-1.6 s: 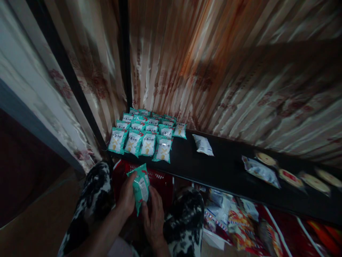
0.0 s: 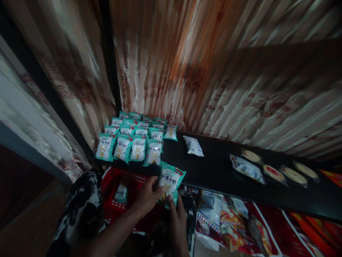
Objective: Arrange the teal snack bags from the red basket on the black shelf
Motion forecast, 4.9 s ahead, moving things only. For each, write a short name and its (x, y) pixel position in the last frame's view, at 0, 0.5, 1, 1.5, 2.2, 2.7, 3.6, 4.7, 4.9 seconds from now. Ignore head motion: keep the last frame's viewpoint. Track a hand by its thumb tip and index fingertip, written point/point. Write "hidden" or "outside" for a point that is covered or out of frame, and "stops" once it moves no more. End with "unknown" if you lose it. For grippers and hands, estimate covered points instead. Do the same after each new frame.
teal snack bag: (170, 183) (177, 173) (178, 161) (176, 158) (179, 149) (177, 143) (174, 137) stops
left hand: (164, 188)/(162, 179) (171, 181)/(167, 170) (176, 175)/(174, 165) (174, 172)/(173, 161) (177, 162)/(174, 152) (178, 156)/(174, 147) (177, 147)/(176, 144) (176, 147)/(172, 142) (176, 149)/(174, 143)
right hand: (170, 197)/(171, 188) (180, 184)/(181, 179) (181, 171)/(182, 167) (181, 166)/(181, 165) (182, 157)/(182, 157) (181, 152)/(181, 150) (178, 146)/(178, 144) (177, 148)/(178, 142) (177, 149)/(179, 144)

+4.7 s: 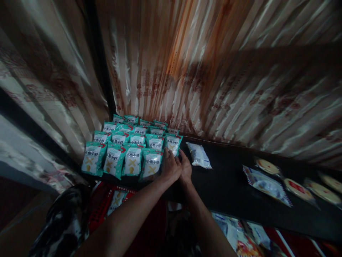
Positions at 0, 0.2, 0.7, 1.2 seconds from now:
left hand: (177, 158)/(172, 150) (178, 161)/(174, 152) (182, 177)/(186, 167) (171, 198)/(177, 191)
right hand: (178, 158)/(180, 150) (178, 159)/(180, 153) (178, 173)/(176, 165) (172, 194)/(169, 182)

